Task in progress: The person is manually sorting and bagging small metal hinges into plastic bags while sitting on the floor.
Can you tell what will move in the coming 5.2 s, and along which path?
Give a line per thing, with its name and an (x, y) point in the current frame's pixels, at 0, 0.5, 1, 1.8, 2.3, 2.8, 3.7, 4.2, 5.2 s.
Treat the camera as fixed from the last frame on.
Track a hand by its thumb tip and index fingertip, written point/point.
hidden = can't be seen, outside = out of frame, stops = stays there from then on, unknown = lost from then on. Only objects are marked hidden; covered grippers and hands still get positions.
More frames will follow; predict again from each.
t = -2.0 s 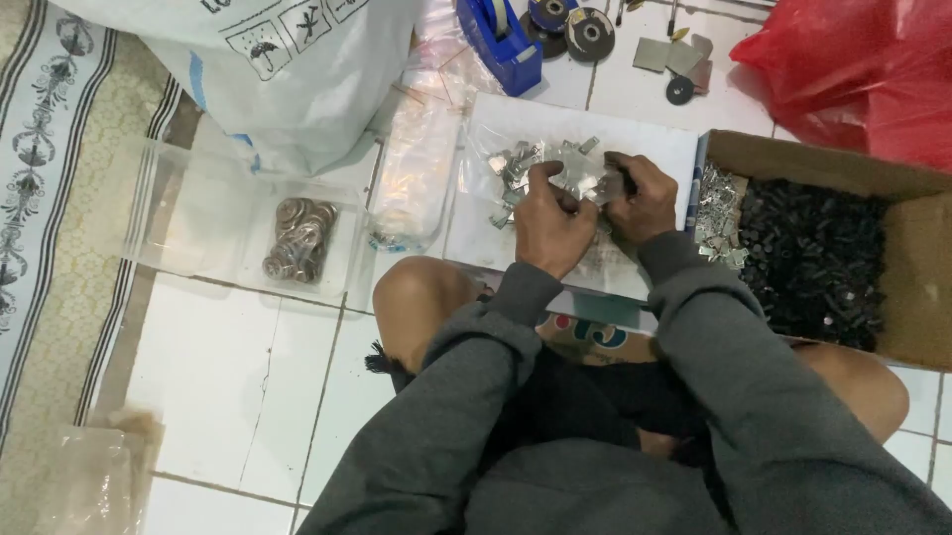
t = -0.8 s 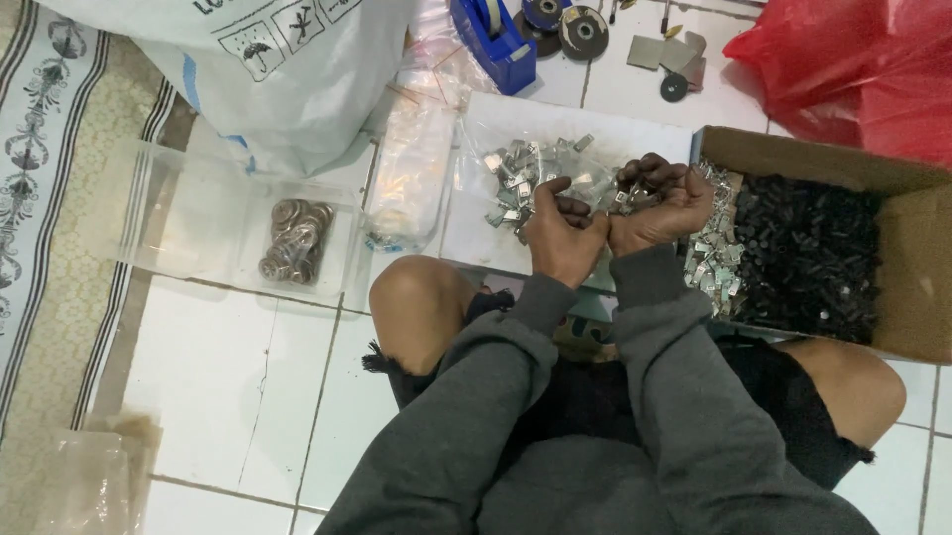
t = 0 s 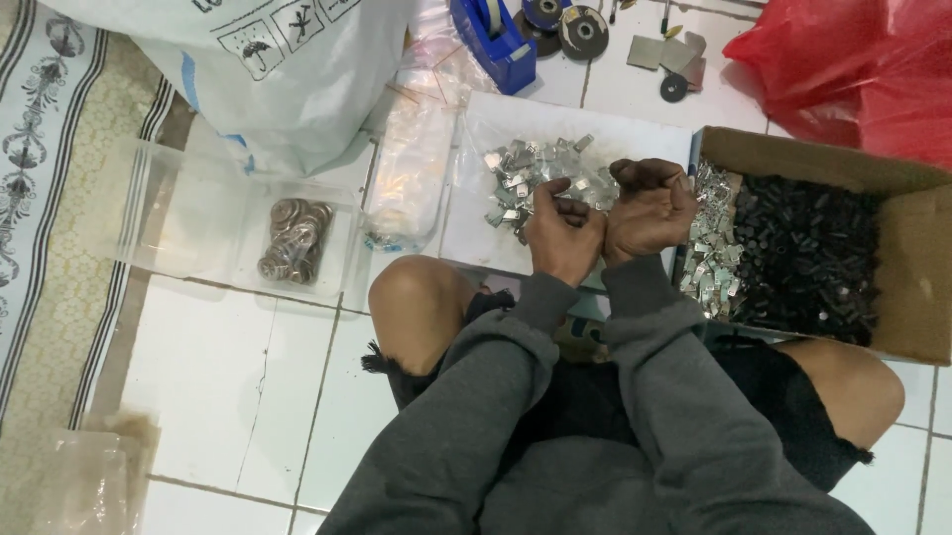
clear plastic bag: (550, 174) (549, 191) (542, 169) (537, 120) (536, 104) (530, 100) (527, 104) (526, 91) (490, 174)
bunch of small metal hinges: (598, 189) (557, 203) (557, 203) (557, 203) (557, 203) (557, 203) (571, 194) (583, 188) (588, 235)
left hand: (591, 216)/(567, 186) (602, 227)/(572, 234) (575, 186)/(577, 216) (505, 126)/(493, 119) (496, 81)/(487, 102) (495, 51)/(480, 79) (494, 61)/(484, 96) (488, 53)/(484, 87) (579, 165)/(565, 160)
right hand: (684, 182)/(664, 174) (618, 208)/(610, 179) (624, 155)/(621, 149) (585, 84)/(558, 64) (587, 49)/(551, 7) (631, 89)/(606, 30) (549, 216)/(552, 191) (527, 227)/(523, 199) (575, 205)/(583, 193)

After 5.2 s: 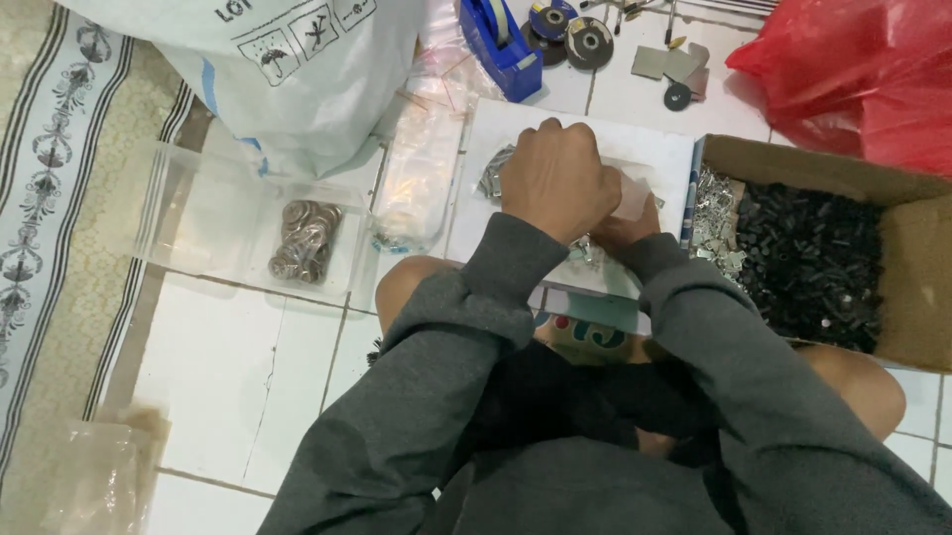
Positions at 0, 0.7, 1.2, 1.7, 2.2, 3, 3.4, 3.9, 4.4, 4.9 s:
clear plastic bag: (503, 175) (512, 175) (520, 178) stops
bunch of small metal hinges: (598, 238) (610, 232) (621, 236) (684, 205) (656, 180) (620, 199) (621, 199) (625, 204) (634, 177) (617, 204)
left hand: (592, 167)/(578, 162) (629, 140)/(624, 147) (635, 173)/(629, 163) (637, 161)/(629, 148) (637, 168)/(616, 160) (598, 184)/(591, 184) (602, 189)/(595, 188) (595, 190)/(588, 190) (597, 192)/(593, 192) (600, 180)/(593, 178)
right hand: (584, 208)/(592, 196) (624, 157)/(626, 170) (642, 162)/(643, 170) (671, 163)/(685, 172) (642, 180)/(649, 193) (607, 197)/(609, 186) (611, 196)/(611, 180) (619, 165)/(620, 172) (674, 143)/(658, 168) (661, 158)/(628, 125)

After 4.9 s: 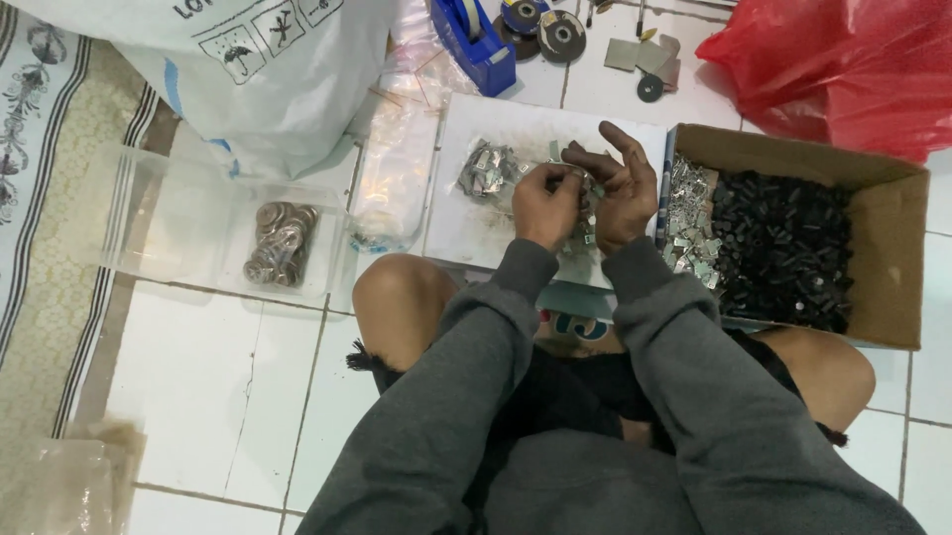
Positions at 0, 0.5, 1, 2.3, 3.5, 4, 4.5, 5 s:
clear plastic bag: (500, 174) (493, 172) (480, 171) (499, 97) (469, 170) (484, 170) (491, 171) (493, 171)
bunch of small metal hinges: (589, 201) (571, 215) (571, 215) (571, 215) (575, 230) (584, 224) (602, 213) (697, 164)
left hand: (577, 176)/(571, 175) (566, 174)/(566, 169) (568, 155)/(564, 145) (449, 72)/(452, 92) (557, 164)/(557, 160) (587, 134)/(588, 145) (600, 131)/(597, 140) (609, 136)/(603, 143)
right hand: (636, 153)/(602, 121) (603, 181)/(607, 173) (601, 161)/(620, 134) (533, 72)/(531, 35) (551, 200)/(568, 196) (601, 147)/(601, 169) (635, 140)/(636, 140) (754, 108)/(737, 127)

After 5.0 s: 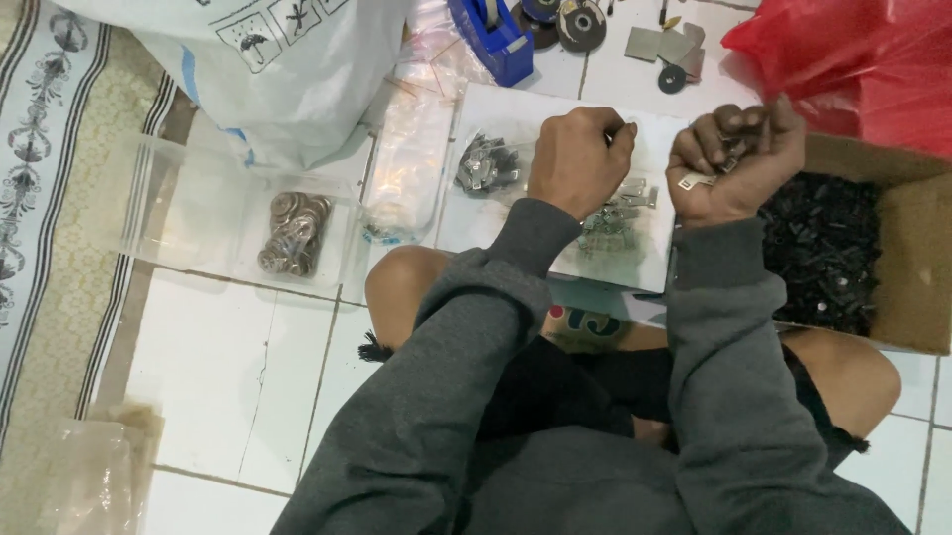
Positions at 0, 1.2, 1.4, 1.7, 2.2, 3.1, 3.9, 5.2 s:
clear plastic bag: (506, 165) (507, 164) (506, 165) (502, 167) (484, 165) (484, 163) (487, 164) (501, 166)
bunch of small metal hinges: (717, 160) (653, 146) (651, 143) (610, 217) (574, 202) (589, 208) (595, 206) (664, 177)
left hand: (626, 131)/(619, 137) (615, 134)/(615, 136) (615, 133)/(614, 136) (611, 123)/(610, 127) (578, 100)/(578, 106) (586, 111)/(584, 119) (587, 113)/(589, 121) (613, 130)/(619, 132)
right hand: (780, 103)/(761, 122) (691, 136)/(678, 94) (690, 140)/(681, 91) (759, 148)/(729, 85) (531, 226)/(605, 164) (638, 222)/(666, 154) (617, 214)/(616, 184) (672, 178)/(677, 155)

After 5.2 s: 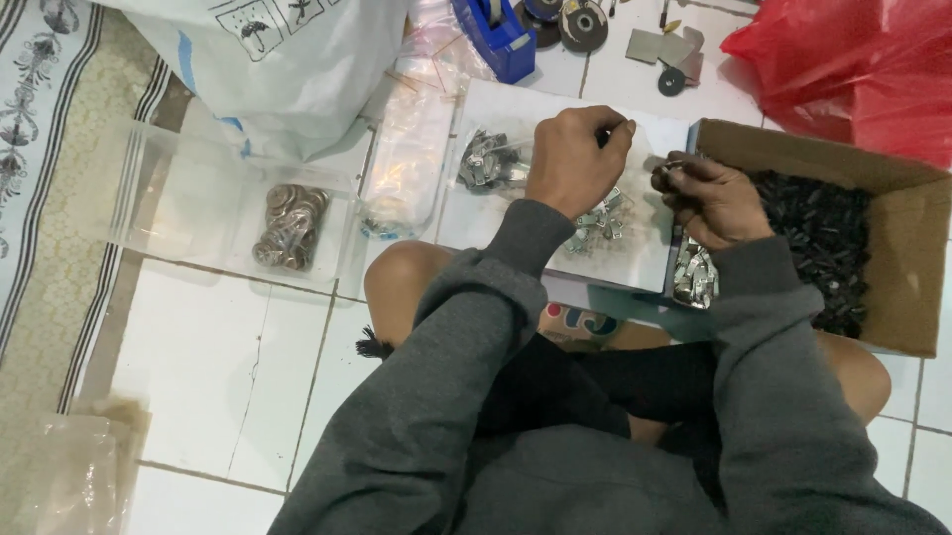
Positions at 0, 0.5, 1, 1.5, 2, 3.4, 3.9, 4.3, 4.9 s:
clear plastic bag: (506, 162) (509, 165) (515, 165) (508, 164) (512, 148) (490, 158) (499, 158) (514, 162) (526, 166)
bunch of small metal hinges: (666, 175) (648, 169) (642, 175) (597, 221) (597, 221) (588, 198) (617, 187) (669, 166) (635, 168)
left hand: (619, 127)/(624, 129) (629, 138)/(633, 140) (626, 154)/(625, 155) (617, 141)/(613, 142) (565, 128)/(553, 104) (584, 127)/(577, 134) (604, 161)/(587, 131) (619, 177)/(596, 144) (625, 195)/(604, 167)
right hand: (672, 177)/(677, 155) (648, 163)/(642, 147) (641, 175)/(634, 159) (656, 144)/(673, 121) (629, 111)/(624, 101) (575, 197)/(586, 180) (593, 178)/(615, 196) (666, 122)/(680, 149) (638, 157)/(647, 163)

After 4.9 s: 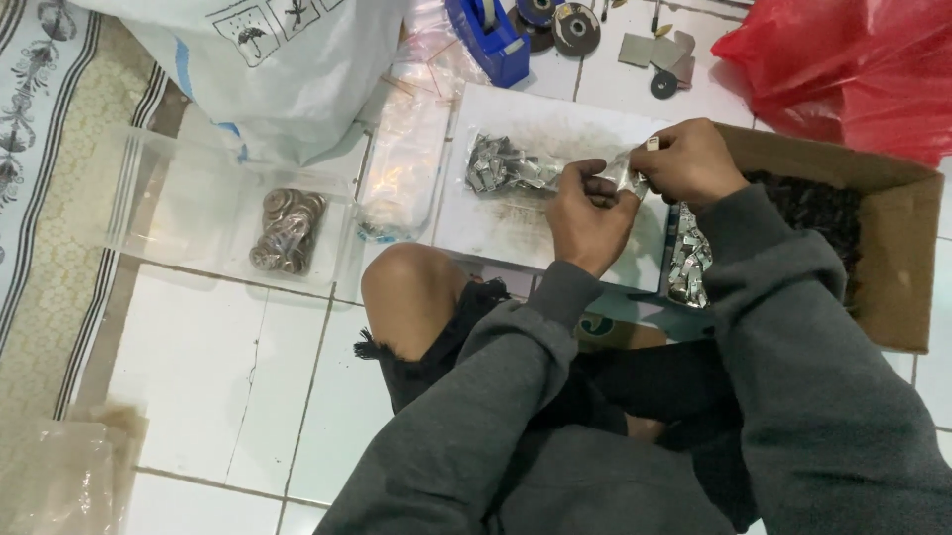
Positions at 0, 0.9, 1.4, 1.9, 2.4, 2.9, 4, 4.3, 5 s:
clear plastic bag: (524, 168) (523, 168) (524, 169) (523, 169) (523, 170) (523, 168) (498, 163) (509, 167) (521, 173)
bunch of small metal hinges: (634, 171) (629, 158) (628, 166) (627, 175) (629, 179) hidden (599, 195) (618, 192) (676, 185)
left hand: (623, 198)/(603, 170) (617, 189)/(598, 168) (618, 194)/(603, 177) (619, 191)/(606, 176) (617, 192)/(606, 176) (620, 192)/(605, 176) (577, 158)/(562, 137) (605, 182)/(587, 162) (611, 204)/(596, 186)
right hand: (637, 159)/(645, 166) (629, 148)/(631, 146) (663, 102)/(668, 157) (744, 125)/(701, 154) (707, 144)/(653, 142) (697, 156)/(665, 95) (592, 207)/(600, 183) (603, 189)/(611, 184) (672, 177)/(689, 175)

